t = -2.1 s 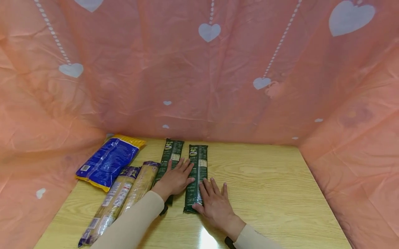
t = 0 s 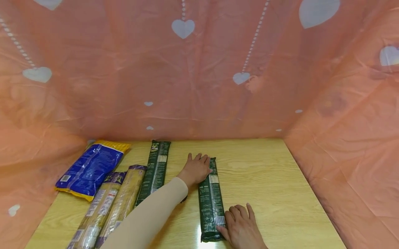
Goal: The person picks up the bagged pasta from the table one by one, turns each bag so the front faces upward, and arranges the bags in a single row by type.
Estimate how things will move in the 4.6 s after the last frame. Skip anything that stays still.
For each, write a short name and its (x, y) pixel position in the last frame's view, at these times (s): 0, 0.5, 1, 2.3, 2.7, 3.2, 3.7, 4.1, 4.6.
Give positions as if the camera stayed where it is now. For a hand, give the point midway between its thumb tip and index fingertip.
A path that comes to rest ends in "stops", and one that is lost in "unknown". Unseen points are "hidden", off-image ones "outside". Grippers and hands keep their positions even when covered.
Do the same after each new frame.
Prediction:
green spaghetti bag with red label: (211, 197) (210, 197) (209, 193) (204, 183) (211, 180) (223, 179) (229, 183) (227, 186) (219, 189)
left hand: (209, 165) (213, 160) (208, 153) (199, 139) (198, 137) (202, 139) (212, 142) (211, 143) (201, 147)
right hand: (219, 223) (221, 227) (220, 225) (216, 218) (224, 216) (238, 214) (239, 220) (231, 223) (224, 222)

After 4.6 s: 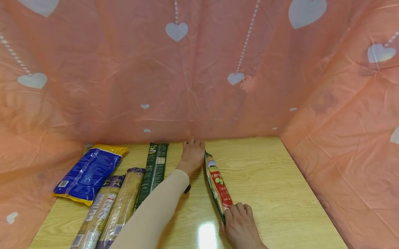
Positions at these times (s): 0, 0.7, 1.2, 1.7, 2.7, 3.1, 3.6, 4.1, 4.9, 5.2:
green spaghetti bag with red label: (218, 188) (215, 190) (214, 191) (212, 194) (212, 189) (223, 184) (238, 179) (239, 179) (256, 171) (258, 171)
left hand: (199, 148) (197, 150) (196, 151) (200, 165) (209, 194) (222, 189) (236, 184) (232, 185) (180, 173) (155, 173)
right hand: (224, 221) (215, 223) (213, 225) (215, 213) (216, 200) (228, 195) (237, 190) (237, 188) (256, 180) (258, 179)

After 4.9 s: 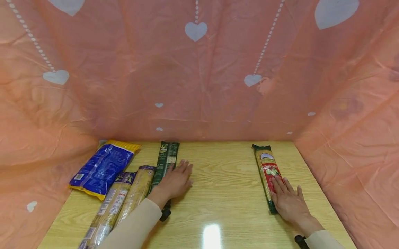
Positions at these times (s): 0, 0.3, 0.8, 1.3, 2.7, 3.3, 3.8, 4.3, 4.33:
green spaghetti bag with red label: (164, 172) (164, 174) (165, 174) (177, 177) (205, 193) (202, 198) stops
left hand: (191, 174) (165, 172) (167, 173) (181, 176) (204, 193) (202, 197) (203, 173) (204, 162) (204, 162)
right hand: (268, 186) (271, 185) (270, 186) (271, 185) (225, 203) (209, 219) stops

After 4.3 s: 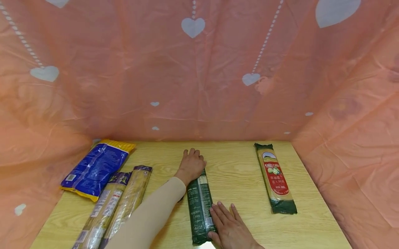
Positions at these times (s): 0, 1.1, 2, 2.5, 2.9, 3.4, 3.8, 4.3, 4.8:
green spaghetti bag with red label: (200, 199) (199, 193) (198, 190) (209, 183) (210, 190) (203, 194) (197, 198) stops
left hand: (201, 162) (194, 147) (192, 145) (187, 142) (190, 152) (183, 153) (177, 153) (179, 155) (180, 155)
right hand: (206, 221) (213, 218) (213, 227) (229, 220) (229, 228) (213, 233) (196, 239) (189, 242) (188, 244)

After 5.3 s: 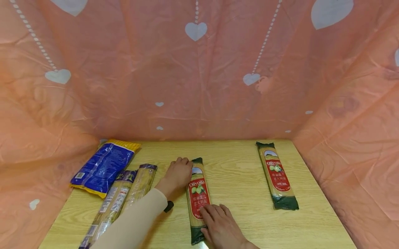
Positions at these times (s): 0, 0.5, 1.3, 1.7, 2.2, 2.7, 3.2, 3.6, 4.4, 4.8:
green spaghetti bag with red label: (198, 198) (198, 198) (203, 195) (214, 189) (234, 181) (239, 178) (242, 176) (245, 176) stops
left hand: (190, 169) (193, 196) (198, 195) (209, 189) (230, 181) unknown
right hand: (198, 220) (197, 219) (203, 214) (214, 207) (235, 198) (239, 196) (241, 194) (244, 193) stops

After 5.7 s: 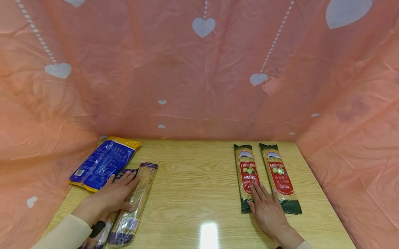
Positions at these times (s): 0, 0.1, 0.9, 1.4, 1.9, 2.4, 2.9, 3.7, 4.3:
clear spaghetti bag with purple ends: (136, 201) (136, 201) (152, 196) (177, 194) (202, 191) stops
left hand: (138, 193) (137, 194) (155, 188) unknown
right hand: (248, 194) (248, 194) (248, 194) (252, 195) (254, 198) (248, 199) (215, 220) (210, 227) (209, 228)

